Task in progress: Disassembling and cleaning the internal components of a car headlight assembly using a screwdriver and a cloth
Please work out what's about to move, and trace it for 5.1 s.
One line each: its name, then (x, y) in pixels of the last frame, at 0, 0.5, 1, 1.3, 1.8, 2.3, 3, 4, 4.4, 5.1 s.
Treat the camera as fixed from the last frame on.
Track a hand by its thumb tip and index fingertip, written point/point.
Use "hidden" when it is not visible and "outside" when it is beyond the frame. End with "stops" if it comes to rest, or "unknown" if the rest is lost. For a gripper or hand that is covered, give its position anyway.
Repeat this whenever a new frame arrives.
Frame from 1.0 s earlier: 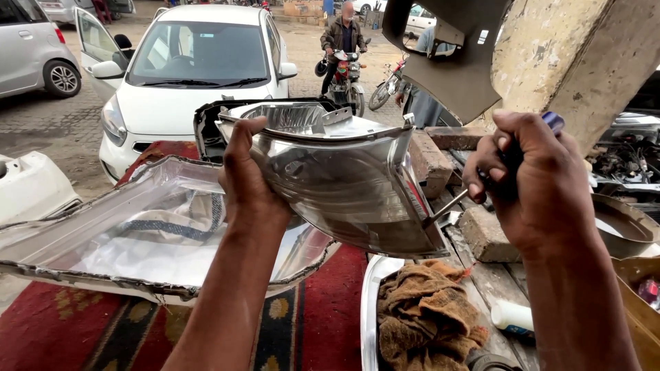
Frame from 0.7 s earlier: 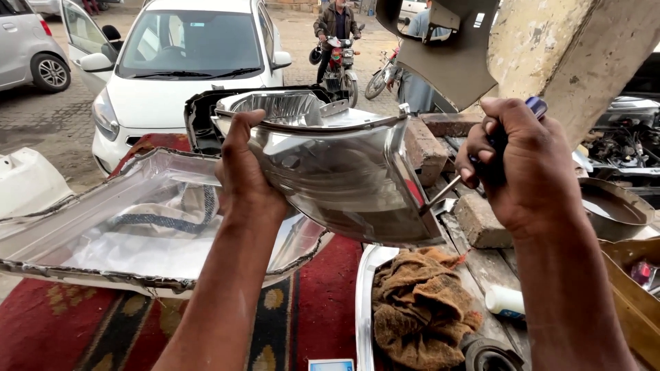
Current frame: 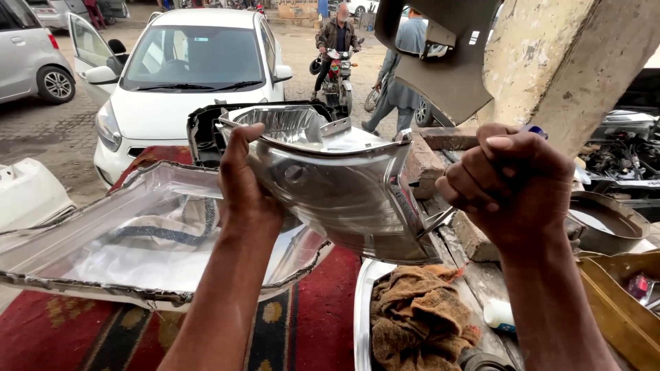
chrome headlight inner bezel: (340, 196) (336, 166) (339, 176) (367, 212) (368, 220) (362, 210) (370, 205) (308, 215) (260, 217) (249, 209)
blue-handled screwdriver: (483, 182) (513, 164) (571, 168) (489, 179) (449, 197) (438, 205) (459, 195) (470, 183) (402, 218) (407, 232)
left hand: (266, 129)/(266, 128) (247, 127)/(257, 126) (250, 135)/(253, 139) (296, 142)/(299, 144) (311, 125)/(298, 117) (299, 127)/(317, 135) (305, 127)/(305, 140) (242, 132)/(297, 117) (173, 144)/(239, 107) (167, 144)/(229, 111)
right hand: (495, 147)/(514, 174) (561, 100)/(569, 139) outside (454, 149)/(434, 176) (391, 188)/(418, 200) (382, 184)/(388, 188) (408, 179)/(404, 177) (436, 158)/(421, 158) (368, 222)/(354, 212) (380, 266)/(355, 243)

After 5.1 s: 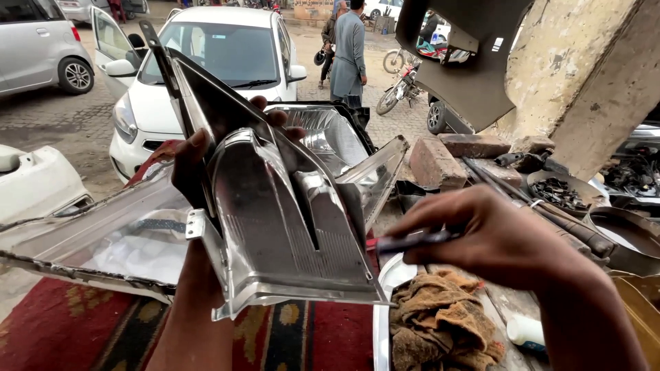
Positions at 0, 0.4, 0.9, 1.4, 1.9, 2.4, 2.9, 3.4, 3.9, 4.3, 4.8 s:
chrome headlight inner bezel: (278, 206) (279, 207) (309, 211) (368, 133) (352, 144) (326, 141) (322, 129) (326, 130) (327, 128) (330, 127) (360, 134)
blue-handled screwdriver: (438, 238) (430, 256) (419, 228) (442, 202) (429, 202) (397, 195) (395, 194) (412, 181) (408, 182) (372, 226) (442, 191)
left hand: (203, 135)/(264, 106) (202, 133)/(264, 103) (249, 115)/(324, 115) (281, 105)/(353, 90) (315, 126)/(309, 137) (289, 124)/(291, 130) (285, 116)/(294, 118) (284, 117)/(290, 115) (285, 120)/(286, 117) (284, 120)/(286, 117) (310, 125)/(314, 123)
right hand: (409, 272)/(383, 247) (406, 274)/(379, 255) (374, 226)/(398, 243) (411, 168)/(413, 184) (390, 187)/(404, 191) (378, 207)/(368, 190) (373, 211)/(367, 187) (379, 206)/(371, 183) (377, 207)/(369, 183) (359, 234)/(345, 212) (392, 173)/(410, 180)

